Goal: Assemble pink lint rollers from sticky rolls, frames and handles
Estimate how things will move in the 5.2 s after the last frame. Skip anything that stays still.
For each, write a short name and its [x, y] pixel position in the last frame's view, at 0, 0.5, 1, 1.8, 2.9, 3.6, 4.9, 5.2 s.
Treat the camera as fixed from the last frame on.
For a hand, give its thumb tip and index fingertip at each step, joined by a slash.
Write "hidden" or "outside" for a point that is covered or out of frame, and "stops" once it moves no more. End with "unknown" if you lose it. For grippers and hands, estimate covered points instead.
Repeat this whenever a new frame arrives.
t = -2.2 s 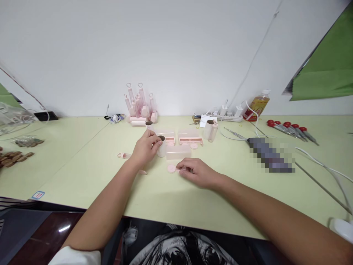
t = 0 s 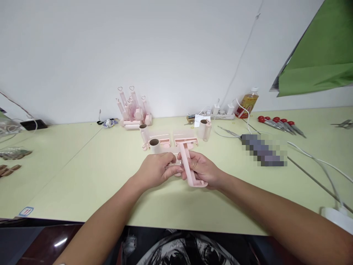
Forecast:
pink roller frame: [188, 166] [188, 165] [190, 164] [196, 152] [174, 160] [172, 162] [175, 160] [175, 160]
translucent pink handle tube: [179, 161] [179, 162] [180, 162] [176, 163] [188, 194] [188, 186] [187, 168] [191, 164]
left hand: [182, 168]/[172, 167] [184, 168]/[172, 166] [185, 169]/[173, 168] [175, 167]/[167, 169] [185, 195]/[179, 189] [181, 191]/[179, 186] [181, 173]/[178, 170] [177, 171]/[173, 171]
right hand: [184, 159]/[178, 159] [186, 158]/[180, 158] [189, 157]/[181, 159] [196, 146]/[188, 147] [184, 162]/[179, 160] [187, 161]/[184, 163] [184, 166]/[195, 171] [190, 165]/[187, 163]

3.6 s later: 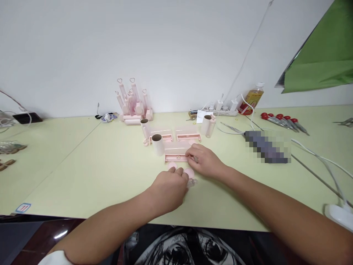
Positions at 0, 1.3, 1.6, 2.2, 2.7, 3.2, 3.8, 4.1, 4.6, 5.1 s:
translucent pink handle tube: [191, 183] [191, 164] [196, 161] [219, 167] [193, 156] [185, 167] [184, 167] [169, 163] [152, 151] [153, 151]
pink heart-loop handle cap: hidden hidden hidden [173, 168] [165, 149] [170, 160] [171, 159] [156, 151] [147, 142] [148, 144]
left hand: [184, 188]/[182, 183] [184, 170]/[181, 167] [180, 168]/[176, 168] [190, 171]/[178, 175] [175, 149]/[171, 149] [179, 163]/[174, 160] [188, 173]/[186, 165] [171, 165]/[168, 158] [158, 151]/[153, 150] [159, 153]/[152, 152]
right hand: [190, 158]/[187, 160] [189, 163]/[199, 168] [197, 162]/[192, 160] [201, 167]/[193, 160] [183, 167]/[192, 168] [179, 177]/[187, 175] [177, 178]/[170, 168] [176, 186]/[173, 175] [178, 188]/[174, 181] [178, 188]/[177, 186]

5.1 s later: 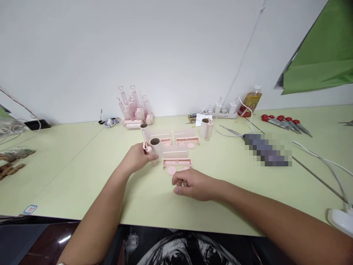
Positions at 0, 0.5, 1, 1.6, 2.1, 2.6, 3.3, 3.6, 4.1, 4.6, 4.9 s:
white sticky roll: [157, 147] [157, 147] [157, 147] [157, 147] [157, 147] [157, 147] [156, 149] [156, 145] [169, 153] [163, 160] [167, 162]
pink heart-loop handle cap: [147, 148] [147, 147] [147, 147] [145, 145] [132, 141] [138, 152] [139, 155] stops
round pink end cap: [185, 169] hidden hidden hidden hidden hidden hidden hidden [186, 185] [189, 188] [183, 187]
left hand: [158, 156]/[151, 155] [148, 170]/[145, 160] [141, 158]/[139, 157] [143, 143]/[143, 141] [140, 140]/[139, 142] [144, 149]/[142, 150] [157, 149]/[153, 148] [154, 143]/[149, 143] [168, 142]/[158, 132] [167, 149]/[168, 142] [168, 151]/[172, 143]
right hand: [175, 191]/[175, 189] [176, 190]/[177, 188] [175, 185]/[177, 185] [180, 178]/[183, 181] [180, 183]/[180, 184] [185, 180]/[183, 178] [186, 185]/[180, 188] [182, 186]/[182, 185] [184, 187]/[182, 182] [190, 192]/[188, 188] [185, 190]/[184, 190]

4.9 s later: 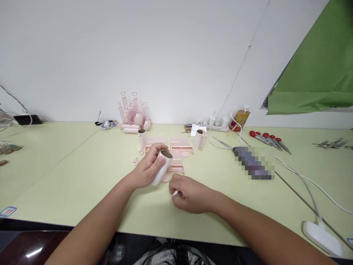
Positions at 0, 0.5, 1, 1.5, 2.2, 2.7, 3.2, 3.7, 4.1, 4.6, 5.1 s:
white sticky roll: [162, 168] [173, 173] [172, 170] [172, 171] [172, 171] [173, 174] [172, 170] [168, 174] [194, 159] [190, 167] [187, 169]
round pink end cap: [176, 193] [181, 167] [179, 165] [177, 166] [178, 167] [179, 170] [176, 165] [169, 160] [195, 146] [191, 151] [191, 154]
round pink end cap: [165, 178] [165, 178] [165, 178] [165, 178] [165, 178] [165, 178] [165, 178] [165, 178] [165, 178] [168, 183] [172, 182]
left hand: [164, 158]/[168, 150] [183, 181]/[182, 171] [186, 177]/[183, 167] [186, 177]/[184, 167] [185, 178]/[183, 167] [185, 181]/[183, 173] [184, 176]/[181, 169] [178, 169]/[176, 161] [169, 166]/[170, 167] [168, 186]/[166, 185] [174, 185]/[170, 186]
right hand: [177, 198]/[176, 197] [182, 172]/[184, 171] [181, 173]/[176, 158] [182, 174]/[172, 160] [181, 174]/[173, 158] [175, 185]/[173, 160] [185, 180]/[194, 157] [174, 182]/[179, 153] [187, 162]/[195, 142] [186, 161]/[190, 150] [186, 162]/[187, 152]

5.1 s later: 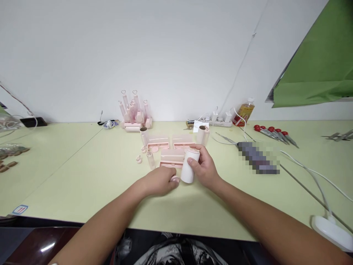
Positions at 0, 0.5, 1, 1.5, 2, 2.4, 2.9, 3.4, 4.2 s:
white sticky roll: [190, 166] [184, 160] [185, 158] [181, 164] [181, 164] [180, 162] [188, 153] [190, 152] [198, 145]
round pink end cap: [194, 150] hidden hidden hidden hidden [197, 165] hidden hidden hidden
round pink end cap: [175, 179] [164, 157] [164, 157] [162, 160] [163, 162] [163, 159] [175, 147] [177, 145] [186, 140]
left hand: [178, 182]/[174, 183] [169, 161]/[160, 165] [169, 154]/[160, 164] [168, 163]/[169, 159] [173, 167]/[171, 159] [177, 167]/[171, 150] [172, 162]/[175, 147] [156, 147]/[151, 139] [182, 176]/[183, 169]
right hand: [188, 159]/[190, 149] [186, 162]/[190, 152] [190, 160]/[194, 156] [184, 169]/[183, 161] [183, 170]/[181, 162] [183, 167]/[182, 161] [194, 152]/[189, 150] [196, 150]/[193, 148] [203, 144]/[203, 147]

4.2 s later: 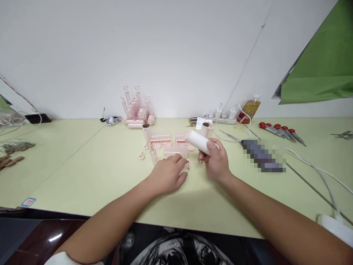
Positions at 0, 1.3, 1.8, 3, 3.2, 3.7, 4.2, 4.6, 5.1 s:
white sticky roll: [201, 142] [187, 159] [184, 168] [180, 173] [181, 169] [183, 165] [186, 169] [187, 171] [188, 172]
pink roller frame: [179, 163] [164, 164] [165, 167] [168, 173] [170, 171] [176, 169] [182, 176] [186, 181] [188, 182]
round pink end cap: [189, 136] [176, 160] [171, 175] hidden hidden hidden hidden hidden hidden
left hand: [184, 173]/[185, 166] [172, 151]/[175, 149] [173, 148]/[173, 149] [178, 153]/[176, 157] [176, 152]/[173, 156] [175, 153]/[176, 150] [183, 162]/[183, 165] [183, 160]/[183, 170] [183, 159]/[184, 172]
right hand: [207, 141]/[206, 144] [196, 151]/[193, 152] [188, 161]/[187, 158] [180, 162]/[182, 161] [178, 166]/[180, 154] [179, 176]/[184, 145] [185, 179]/[175, 153] [193, 181]/[174, 159] [194, 182]/[173, 162]

